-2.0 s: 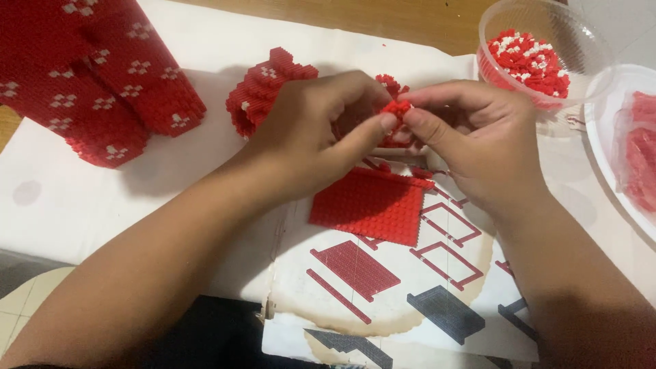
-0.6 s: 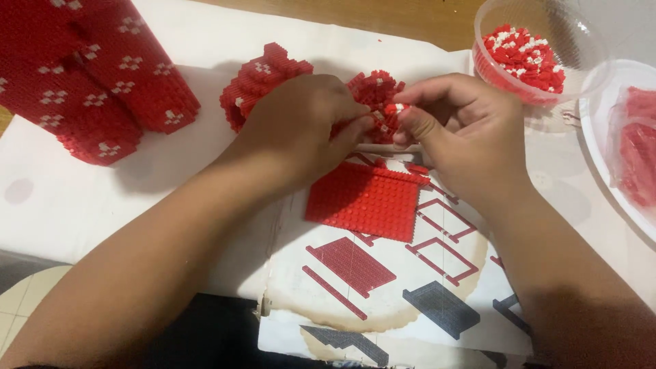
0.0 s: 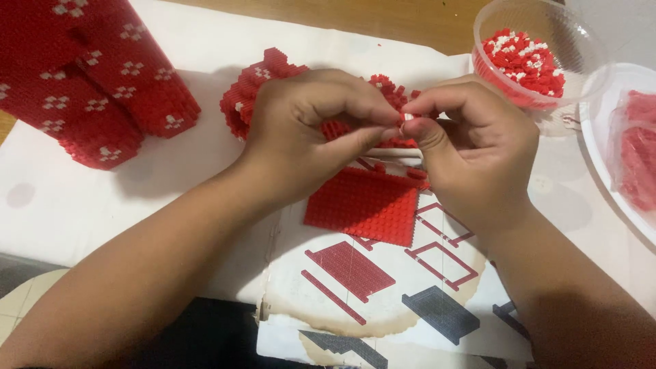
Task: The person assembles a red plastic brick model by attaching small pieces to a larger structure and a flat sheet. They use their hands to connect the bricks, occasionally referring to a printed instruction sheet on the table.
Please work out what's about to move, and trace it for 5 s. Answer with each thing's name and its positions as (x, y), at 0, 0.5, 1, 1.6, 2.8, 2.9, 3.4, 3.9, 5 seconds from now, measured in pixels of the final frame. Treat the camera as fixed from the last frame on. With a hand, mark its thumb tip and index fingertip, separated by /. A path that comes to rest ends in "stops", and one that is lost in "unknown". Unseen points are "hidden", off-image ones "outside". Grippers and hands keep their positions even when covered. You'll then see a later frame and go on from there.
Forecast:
flat red studded brick panel: (364, 207) (364, 207) (364, 207) (364, 207) (373, 210) (371, 209) (408, 144) (363, 74) (397, 64)
small red brick: (402, 121) (406, 133) (406, 137) (428, 117) (484, 64) (492, 57) (512, 45) (486, 51) (387, 133)
tiny white brick: (408, 117) (409, 127) (408, 131) (441, 93) hidden hidden hidden hidden hidden
left hand: (394, 128)/(392, 120) (400, 136)/(399, 127) (401, 147)/(400, 138) (409, 180)/(413, 179) (388, 193)/(386, 176) (387, 179)/(388, 175) (371, 108)/(388, 107) (309, 25)/(335, 28) (365, 96)/(372, 57)
right hand: (407, 111)/(413, 110) (407, 116)/(417, 114) (412, 119)/(415, 120) (441, 88)/(454, 85) (475, 67)/(494, 61) (479, 59)/(500, 55) (511, 57)/(521, 44) (485, 57)/(490, 41) (393, 130)/(393, 119)

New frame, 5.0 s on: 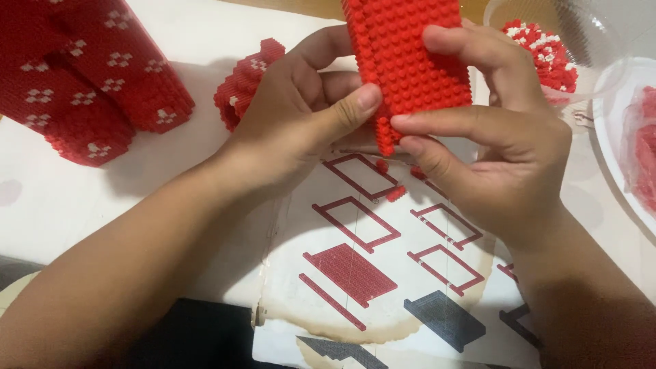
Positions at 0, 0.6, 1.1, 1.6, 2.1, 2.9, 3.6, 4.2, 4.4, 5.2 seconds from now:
flat red studded brick panel: (410, 59) (412, 59) (412, 60) (411, 61) (410, 62) (405, 62) (395, 65) (397, 51) (403, 57) (411, 60)
left hand: (374, 94)/(380, 52) (373, 95)/(378, 51) (377, 97)/(380, 54) (376, 95)/(380, 48) (377, 95)/(380, 49) (380, 94)/(379, 46) (380, 98)/(379, 49) (364, 75)/(357, 30) (375, 88)/(369, 48) (378, 91)/(383, 59)
right hand: (401, 131)/(402, 119) (407, 139)/(408, 119) (402, 136)/(405, 118) (401, 132)/(405, 120) (401, 129)/(407, 119) (399, 136)/(400, 117) (389, 124)/(393, 139) (425, 112)/(421, 78) (407, 123)/(401, 114) (427, 118)/(394, 109)

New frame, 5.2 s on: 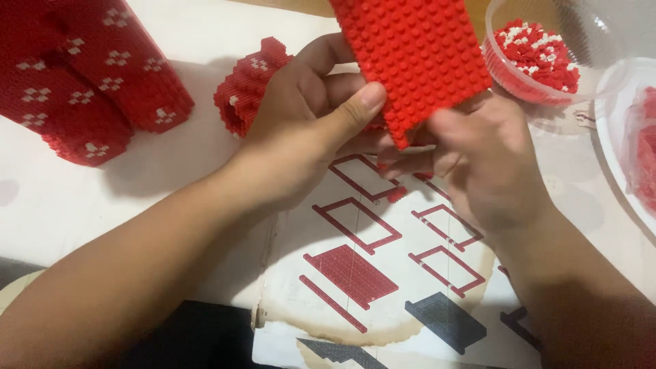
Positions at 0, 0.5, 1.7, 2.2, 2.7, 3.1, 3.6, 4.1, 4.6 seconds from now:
flat red studded brick panel: (412, 57) (428, 65) (393, 65) (406, 71) (405, 72) (405, 73) (408, 72) (411, 55) (408, 49)
small red brick: (397, 195) (397, 195) (426, 117) (395, 128) (395, 130) (395, 128) (395, 129) (399, 133) (393, 131)
left hand: (379, 89)/(384, 56) (386, 106)/(394, 68) (376, 80)/(380, 44) (380, 102)/(389, 64) (384, 103)/(394, 69) (390, 116)/(389, 66) (386, 98)/(391, 63) (379, 98)/(389, 58) (380, 100)/(391, 53)
right hand: (428, 117)/(395, 107) (400, 132)/(412, 122) (418, 114)/(431, 104) (395, 125)/(398, 114) (396, 128)/(401, 115) (391, 128)/(400, 113) (396, 123)/(401, 114) (401, 141)/(409, 122) (403, 132)/(405, 123)

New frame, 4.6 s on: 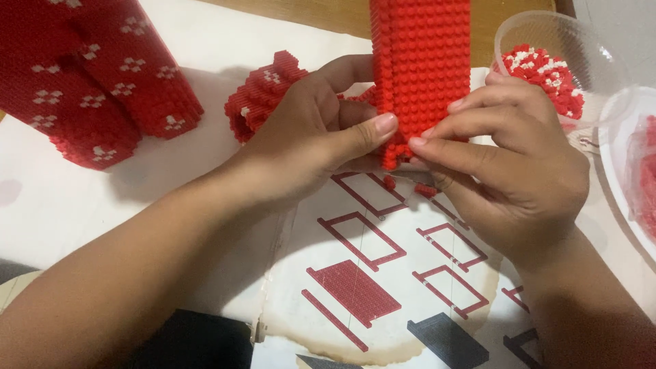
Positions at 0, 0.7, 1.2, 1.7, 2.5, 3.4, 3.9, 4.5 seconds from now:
flat red studded brick panel: (422, 74) (418, 71) (403, 80) (399, 88) (415, 120) (415, 141) (408, 141) (417, 142)
left hand: (393, 122)/(404, 75) (396, 126)/(404, 83) (390, 128)/(393, 92) (392, 131)/(393, 100) (399, 119)/(398, 151) (406, 134)/(407, 171) (406, 126)/(378, 178) (394, 130)/(386, 176)
right hand: (413, 154)/(416, 145) (408, 158)/(410, 148) (423, 150)/(406, 151) (406, 167)/(402, 148) (415, 164)/(437, 136) (427, 186)/(439, 150) (422, 177)/(429, 140) (419, 175)/(440, 120)

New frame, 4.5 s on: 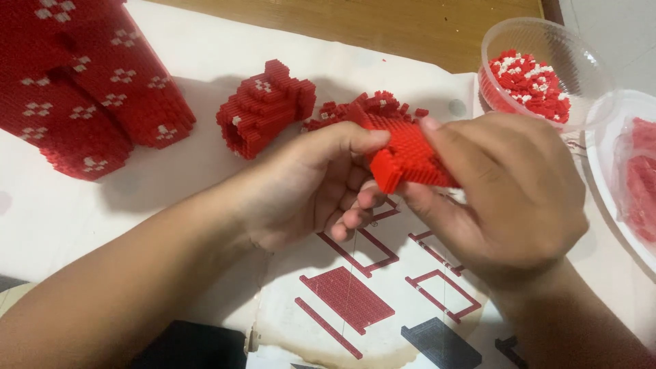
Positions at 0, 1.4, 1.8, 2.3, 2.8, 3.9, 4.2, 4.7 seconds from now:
flat red studded brick panel: (406, 150) (316, 60) (331, 67) (357, 76) (344, 54) (390, 78) stops
narrow red brick: (414, 195) (414, 195) (414, 195) (414, 195) (406, 209) (419, 156) (417, 157) (413, 158)
left hand: (383, 137)/(377, 183) (297, 83)/(313, 68) (330, 87)/(348, 78) (363, 104)/(349, 114) (328, 93)/(352, 75) (392, 153)/(391, 117) stops
right hand: (407, 182)/(428, 127) (392, 178)/(394, 168) (399, 186)/(412, 183) (424, 180)/(423, 175) (408, 222)/(408, 218) (419, 166)/(425, 152) (422, 166)/(424, 152) (420, 160)/(420, 150)

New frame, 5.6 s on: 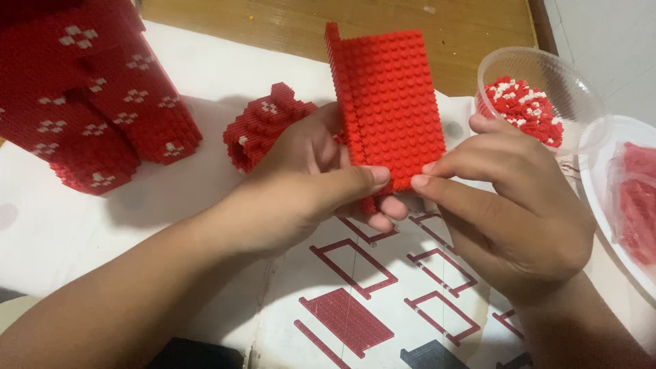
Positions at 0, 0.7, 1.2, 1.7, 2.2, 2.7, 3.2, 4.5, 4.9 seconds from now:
flat red studded brick panel: (388, 113) (389, 116) (415, 176) (413, 199) (408, 200) (415, 200) (416, 139) (376, 279) (376, 279)
chunky red brick assembly: hidden hidden hidden hidden hidden hidden hidden (332, 165) (362, 118)
left hand: (393, 173)/(398, 143) (390, 168)/(400, 145) (389, 177)/(421, 191) (398, 170)/(408, 197) (398, 166)/(406, 200) (398, 173)/(406, 196) (383, 174)/(393, 90) (333, 193)/(322, 164) (357, 144)/(370, 82)
right hand: (437, 187)/(420, 180) (441, 185)/(419, 173) (420, 228)/(427, 169) (404, 240)/(430, 190) (403, 237)/(421, 199) (399, 250)/(428, 172) (532, 143)/(541, 61) (398, 209)/(404, 210) (451, 124)/(443, 134)

